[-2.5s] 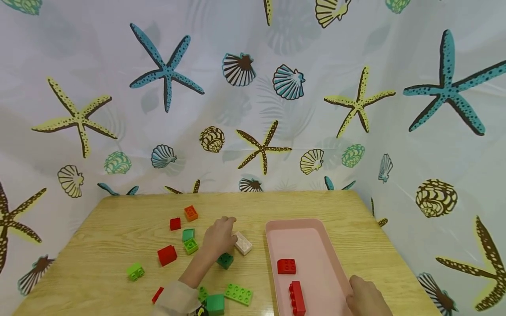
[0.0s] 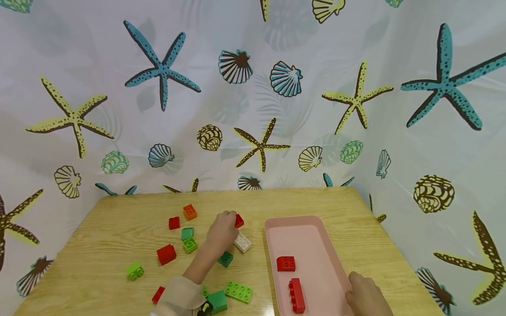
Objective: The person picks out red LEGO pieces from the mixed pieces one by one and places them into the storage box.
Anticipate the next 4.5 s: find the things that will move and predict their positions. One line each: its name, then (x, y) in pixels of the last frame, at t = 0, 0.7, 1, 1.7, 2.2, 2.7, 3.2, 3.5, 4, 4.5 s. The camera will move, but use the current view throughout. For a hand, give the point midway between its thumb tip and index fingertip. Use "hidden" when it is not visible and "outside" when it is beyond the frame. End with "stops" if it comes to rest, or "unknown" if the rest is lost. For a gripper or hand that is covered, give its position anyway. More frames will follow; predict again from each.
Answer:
red rectangular brick: (238, 221) (260, 225) (271, 231) (284, 237) (285, 243) stops
left hand: (237, 221) (259, 225) (269, 229) (281, 235) (286, 241) (283, 241) (284, 240) (284, 239) (284, 234) (281, 227)

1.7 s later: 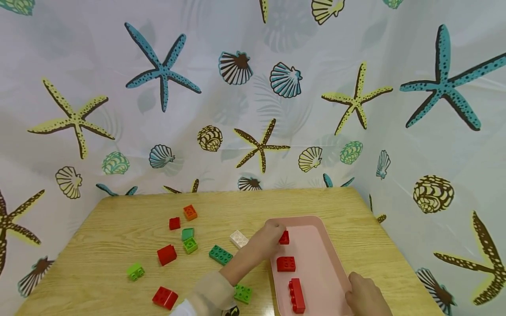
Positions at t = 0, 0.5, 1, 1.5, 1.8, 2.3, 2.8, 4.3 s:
left hand: (281, 236) (286, 241) (283, 242) (284, 241) (284, 240) (284, 235) (281, 228) (237, 227)

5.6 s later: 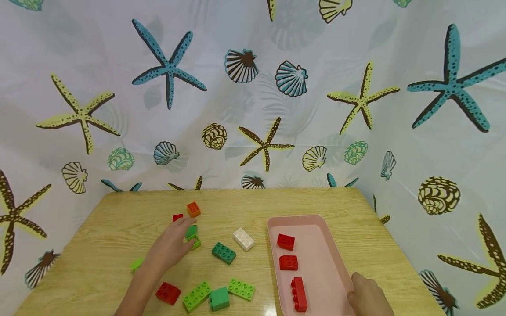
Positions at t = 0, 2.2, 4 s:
tall red block: hidden (173, 249) (195, 232)
left hand: (200, 227) (178, 244) (200, 229)

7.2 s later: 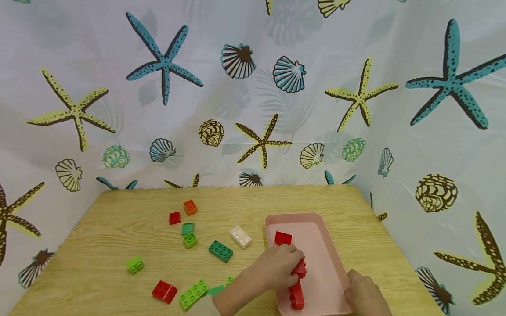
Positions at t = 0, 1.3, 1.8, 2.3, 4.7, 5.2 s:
tall red block: (300, 269) (317, 284) (321, 290) (324, 294) (320, 292) (320, 292)
left hand: (298, 264) (315, 279) (318, 285) (318, 288) (273, 258) (252, 256)

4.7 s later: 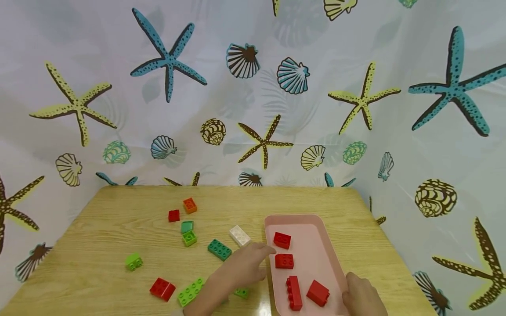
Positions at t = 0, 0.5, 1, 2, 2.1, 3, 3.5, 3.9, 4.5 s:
left hand: (273, 258) (251, 255) (236, 253) (215, 254) (212, 255) (194, 272) (192, 274) (189, 277) (183, 282)

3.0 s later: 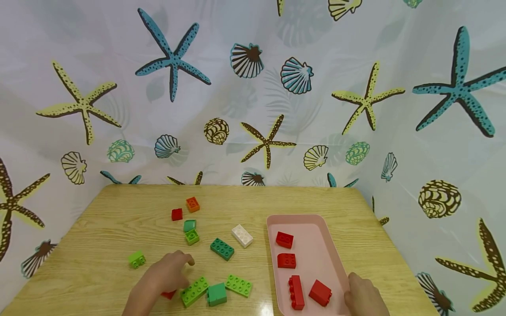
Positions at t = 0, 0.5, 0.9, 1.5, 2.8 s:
glossy red curved brick: (168, 293) (168, 293) (168, 293) (175, 286) (179, 278)
left hand: (197, 271) (195, 273) (192, 275) (186, 280) (182, 273)

